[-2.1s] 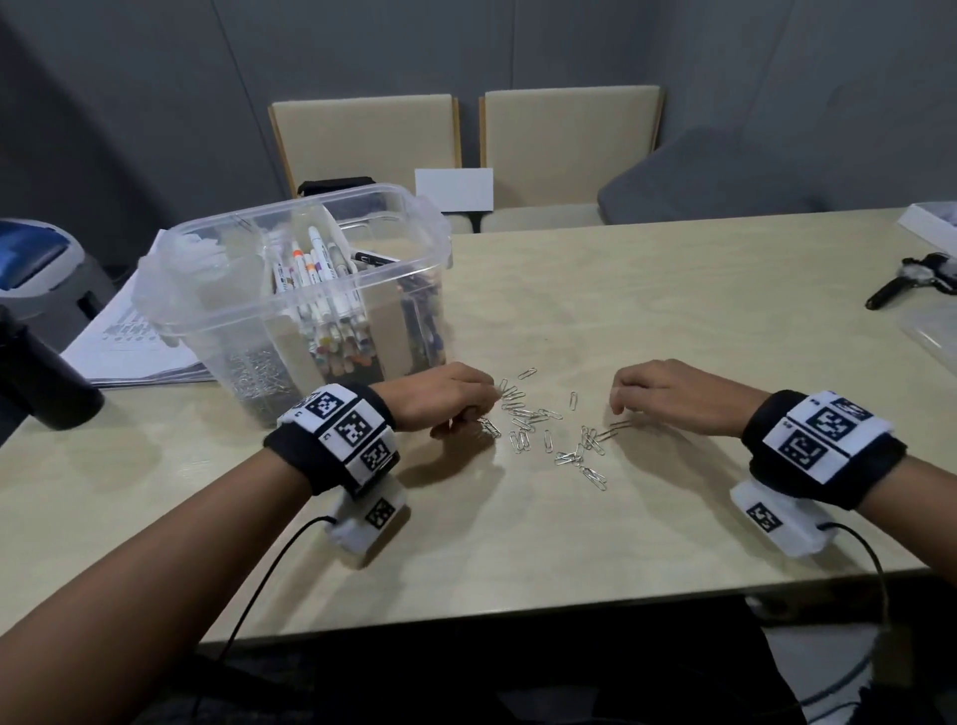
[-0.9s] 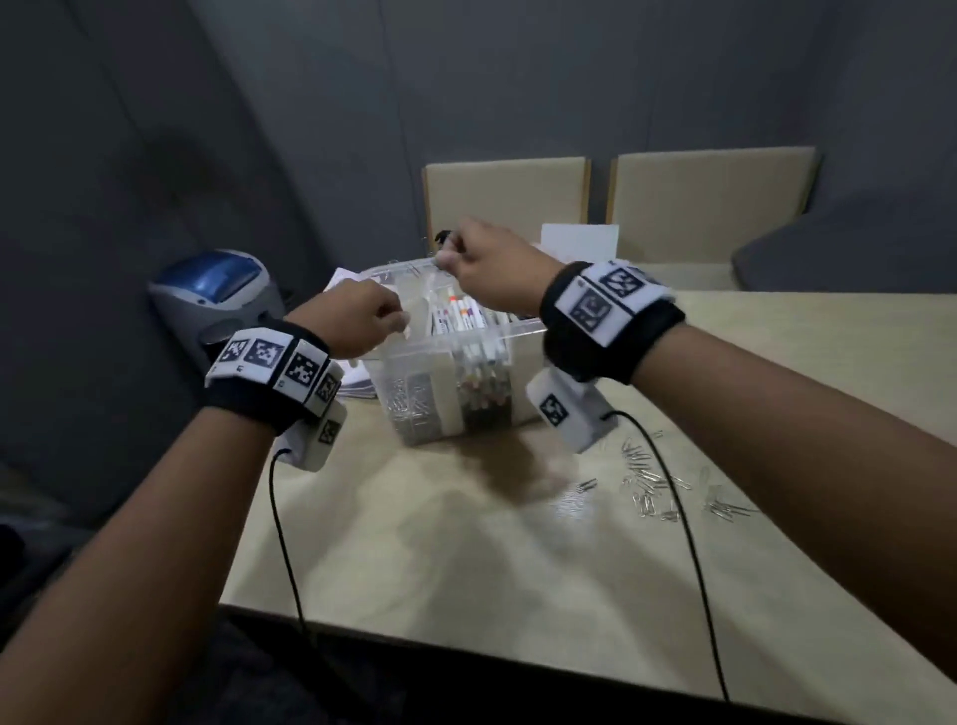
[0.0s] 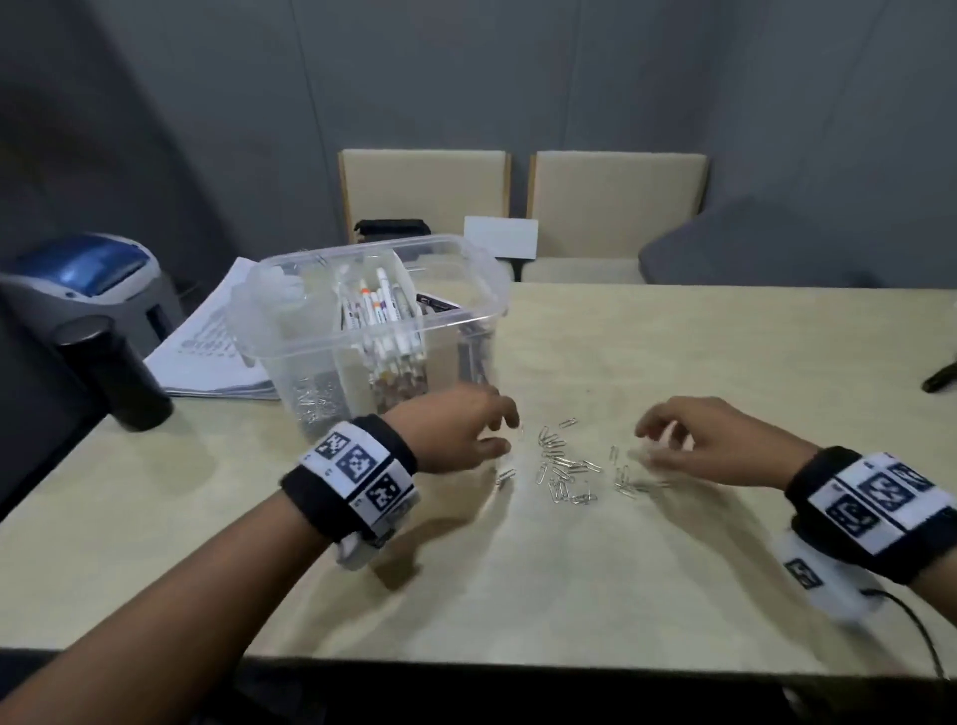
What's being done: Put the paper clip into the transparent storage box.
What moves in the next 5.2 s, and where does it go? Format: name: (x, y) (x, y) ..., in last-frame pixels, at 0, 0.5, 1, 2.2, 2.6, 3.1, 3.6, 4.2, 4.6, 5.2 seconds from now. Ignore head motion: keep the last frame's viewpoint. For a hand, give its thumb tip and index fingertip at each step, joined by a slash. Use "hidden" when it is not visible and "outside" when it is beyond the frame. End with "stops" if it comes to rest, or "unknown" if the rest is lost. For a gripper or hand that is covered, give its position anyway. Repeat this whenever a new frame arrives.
left hand: (508, 443)/(512, 424) (508, 478)/(511, 472) (505, 442)/(521, 445) (517, 424)/(505, 419) (498, 424)/(507, 420) (297, 305)/(302, 295) (437, 309)/(450, 307) (543, 429)/(552, 427) (533, 438)/(542, 432) (285, 300)/(296, 283)
right hand: (639, 461)/(635, 443) (621, 488)/(614, 485) (600, 491)/(584, 475) (601, 432)/(568, 419) (562, 363)/(529, 364) (332, 256)/(316, 247) (553, 340)/(536, 341) (589, 469)/(571, 456) (601, 459)/(576, 441) (386, 276)/(379, 266)

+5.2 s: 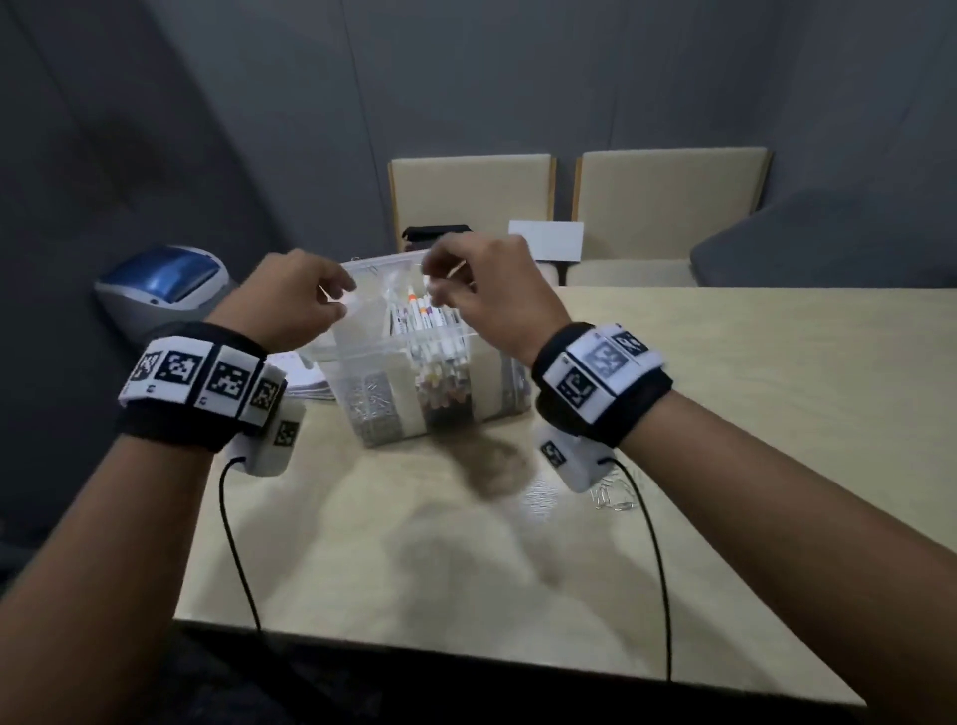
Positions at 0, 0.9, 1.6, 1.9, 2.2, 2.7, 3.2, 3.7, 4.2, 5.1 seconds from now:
bunch of silver paper clips: (610, 490) (624, 474) (600, 471) (596, 473) hidden hidden hidden hidden hidden hidden
left hand: (341, 307)/(351, 291) (610, 491)/(593, 452) (572, 466)/(584, 465) (570, 459)/(571, 465) (472, 318)/(477, 321) (321, 273)/(319, 260) (572, 476)/(575, 464) (561, 470)/(566, 476) (564, 446)/(576, 444) (550, 446)/(571, 438)
right hand: (433, 284)/(426, 275) (626, 523)/(609, 425) (631, 460)/(608, 459) (626, 467)/(611, 457) (579, 372)/(569, 369) (378, 285)/(380, 278) (650, 477)/(647, 469) (629, 472)/(618, 464) (634, 456)/(610, 451) (620, 450)/(605, 436)

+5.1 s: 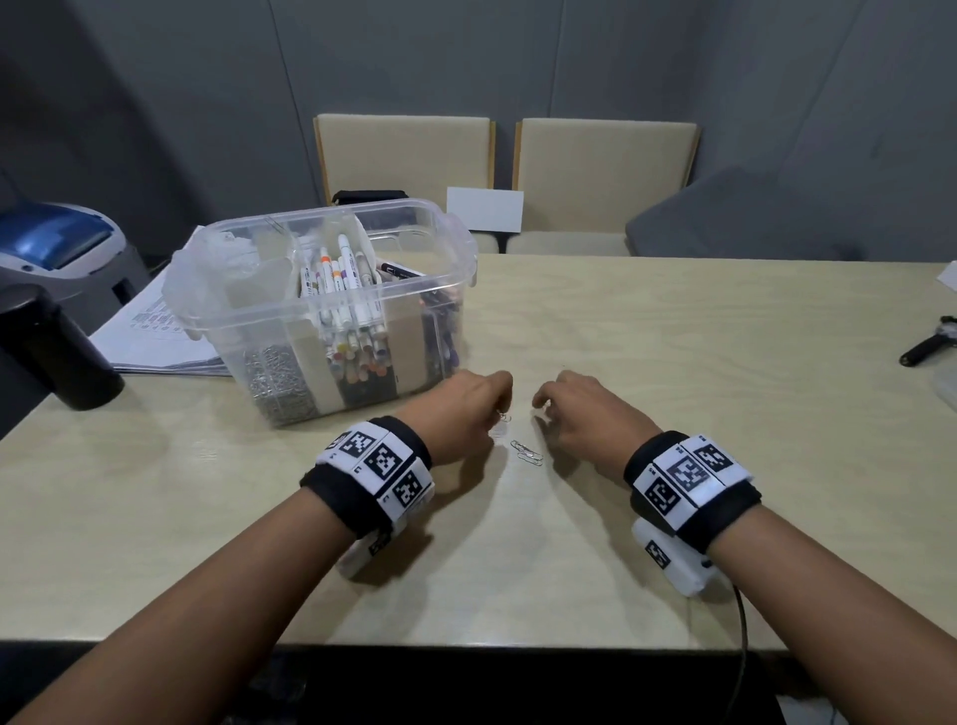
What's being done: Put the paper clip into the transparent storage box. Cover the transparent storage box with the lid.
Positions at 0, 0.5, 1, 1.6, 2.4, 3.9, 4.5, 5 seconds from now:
transparent storage box: (332, 311) (332, 311) (332, 311) (332, 311) (332, 311) (345, 316) (520, 307) (537, 310)
transparent lid with white handle: (948, 387) (948, 387) (948, 387) (948, 387) (948, 387) (948, 387) (948, 387) outside
left hand: (477, 419)/(499, 410) (519, 443)/(530, 437) (520, 439)/(521, 433) (232, 258)/(237, 258) (541, 451)/(554, 442) (315, 260)/(268, 335) (539, 285)/(461, 330) (548, 277)/(474, 321)
right hand: (549, 420)/(534, 406) (546, 404)/(540, 394) (547, 408)/(546, 412) (301, 214)/(307, 212) (630, 433)/(623, 435) (602, 409)/(592, 412) (895, 401)/(944, 369) (953, 445)/(946, 426)

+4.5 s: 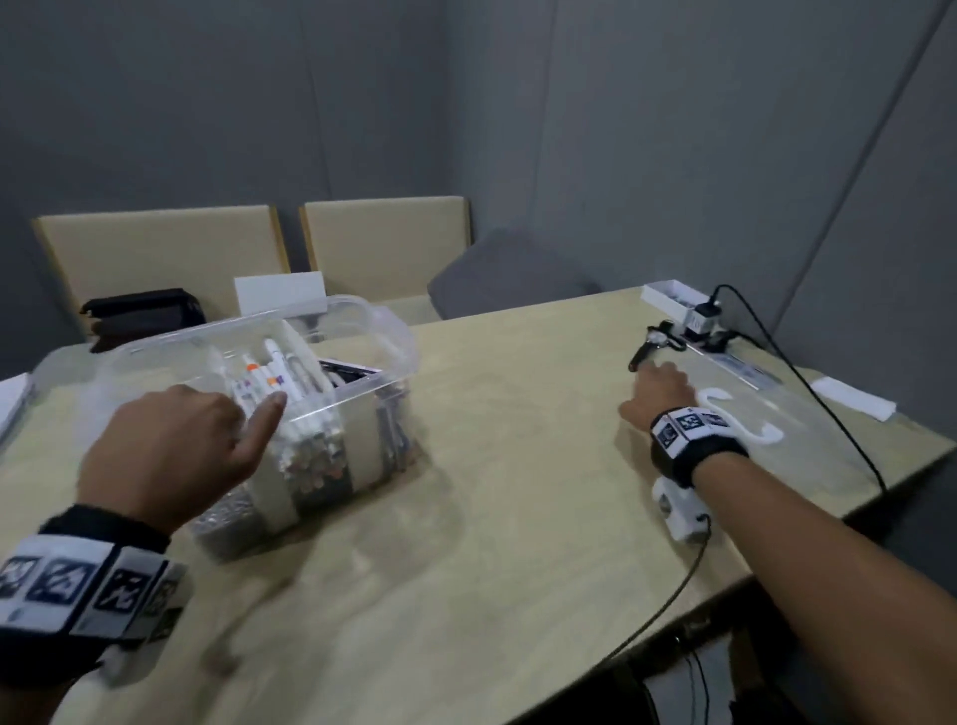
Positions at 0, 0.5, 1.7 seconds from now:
transparent storage box: (269, 423) (286, 423) (306, 434)
transparent lid with white handle: (748, 419) (732, 456) (246, 363)
left hand: (281, 398)/(202, 467) (287, 388)/(211, 456) (188, 376)/(183, 399)
right hand: (623, 407)/(644, 374) (657, 434)/(651, 420) (371, 325)/(404, 334)

